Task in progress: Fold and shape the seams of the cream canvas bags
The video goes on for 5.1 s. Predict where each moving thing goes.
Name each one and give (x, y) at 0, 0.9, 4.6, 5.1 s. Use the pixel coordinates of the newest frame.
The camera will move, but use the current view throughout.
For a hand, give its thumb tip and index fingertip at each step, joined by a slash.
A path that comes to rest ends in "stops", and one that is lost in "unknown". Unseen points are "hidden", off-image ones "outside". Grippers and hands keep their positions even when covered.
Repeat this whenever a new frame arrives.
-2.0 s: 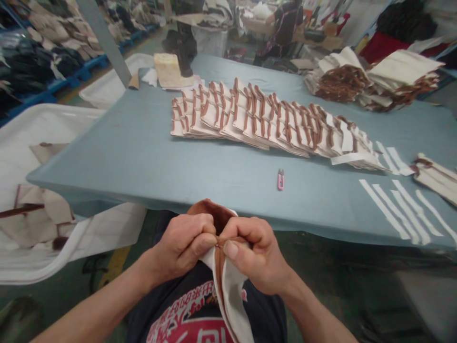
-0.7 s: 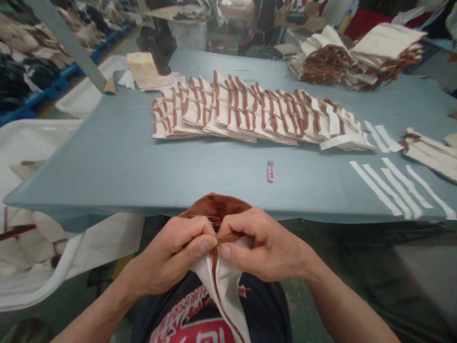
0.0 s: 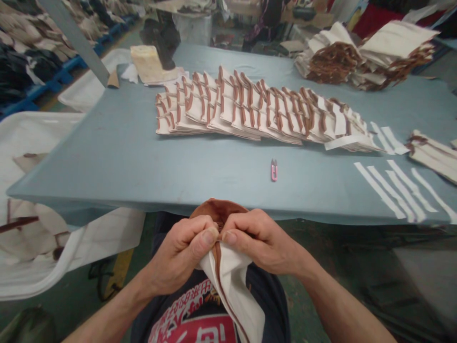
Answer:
cream canvas bag with brown trim: (227, 269) (231, 267) hidden (255, 216)
white fabric strip: (341, 142) (341, 142) (345, 140) (301, 167)
left hand: (220, 229)/(199, 254) (221, 224)/(208, 247) unknown
right hand: (220, 238)/(239, 253) (222, 225)/(238, 233) (328, 145)/(322, 147) (295, 163)/(286, 176)

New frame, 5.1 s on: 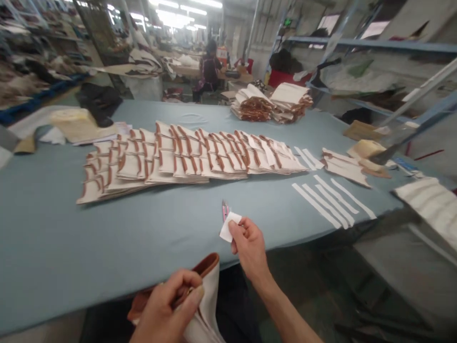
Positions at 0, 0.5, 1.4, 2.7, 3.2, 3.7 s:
cream canvas bag with brown trim: (199, 300) outside outside hidden hidden outside
white fabric strip: (231, 227) (162, 283) (156, 298) (138, 320) (149, 317) (149, 310)
left hand: (202, 287)/(199, 298) (150, 315)/(161, 323) (126, 328)/outside unknown
right hand: (228, 220)/(229, 228) (151, 286)/(161, 286) (164, 284)/(163, 296) (161, 265)/(164, 281) (162, 261)/(162, 277) (133, 282)/(158, 299)

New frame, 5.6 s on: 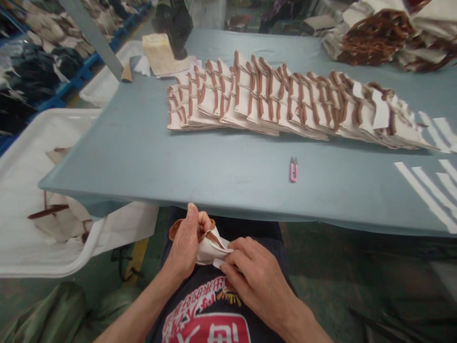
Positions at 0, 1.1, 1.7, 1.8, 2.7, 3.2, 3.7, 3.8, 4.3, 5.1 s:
cream canvas bag with brown trim: (211, 248) (221, 247) (221, 240) (220, 241) (220, 244) (227, 235) (226, 235) (225, 237) (220, 235) (212, 243)
white fabric strip: (220, 263) (229, 268) (228, 241) (226, 239) (227, 232) (227, 225) (226, 225) (226, 226) (223, 230) (228, 247)
left hand: (193, 203)/(204, 235) (212, 236)/(218, 253) (219, 231)/(223, 250) (220, 230)/(225, 248) (219, 225)/(222, 244) (232, 231)/(233, 228) (225, 227)/(228, 231) (222, 226)/(227, 230) (215, 231)/(225, 235) (216, 240)/(227, 242)
right hand: (224, 262)/(227, 274) (237, 266)/(240, 281) (232, 237)/(238, 255) (234, 235)/(239, 252) (232, 227)/(236, 241) (234, 221)/(236, 233) (231, 221)/(233, 234) (231, 221)/(233, 233) (228, 223)/(236, 239) unknown

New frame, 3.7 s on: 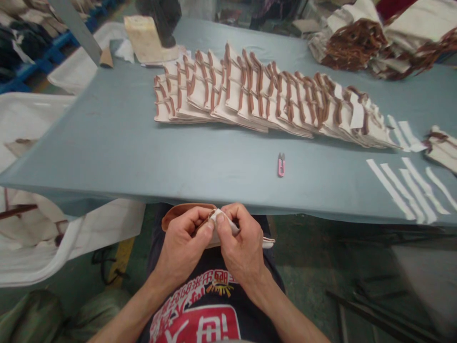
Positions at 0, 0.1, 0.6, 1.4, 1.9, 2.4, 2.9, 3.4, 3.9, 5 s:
cream canvas bag with brown trim: (216, 229) (216, 231) (210, 228) (202, 236) (212, 266) (208, 271) (206, 270) (212, 268) (214, 269) (208, 273)
white fabric strip: (216, 218) (216, 220) (213, 224) (218, 239) (214, 246) (220, 270) (214, 264) (219, 267) (226, 272) (214, 287)
left hand: (215, 220)/(218, 224) (213, 219)/(217, 224) (205, 225)/(215, 228) (206, 233)/(217, 235) (192, 224)/(200, 235) (192, 240)/(207, 254) (187, 230)/(205, 236) (194, 233)/(216, 245) (204, 233)/(205, 254) (211, 246)/(180, 270)

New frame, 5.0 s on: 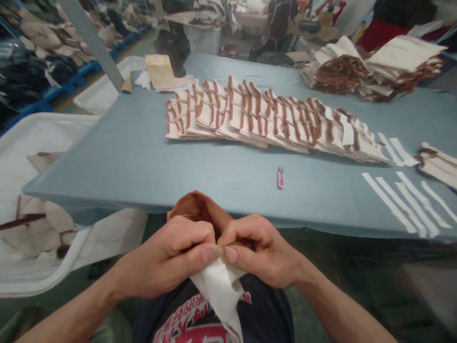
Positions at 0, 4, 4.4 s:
cream canvas bag with brown trim: (175, 120) (166, 101) (134, 171)
left hand: (220, 245)/(193, 267) (154, 116)/(158, 122) (159, 209)/(163, 210)

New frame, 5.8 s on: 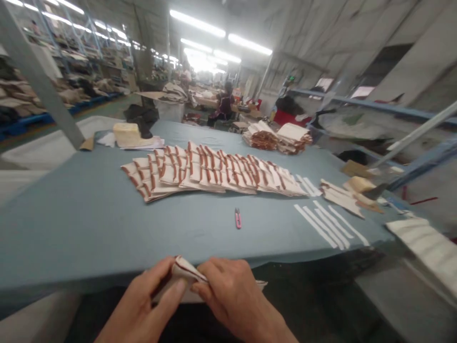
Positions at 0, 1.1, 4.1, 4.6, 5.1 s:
cream canvas bag with brown trim: (191, 281) (165, 315) hidden hidden (191, 300)
white fabric strip: (262, 166) (262, 166) (261, 156) (233, 194) (191, 271)
left hand: (183, 282)/(186, 285) (172, 307)/(162, 337) unknown
right hand: (188, 285)/(200, 289) (170, 302)/(182, 319) (259, 160)/(262, 159) (233, 187)/(226, 194) (202, 276)/(201, 292)

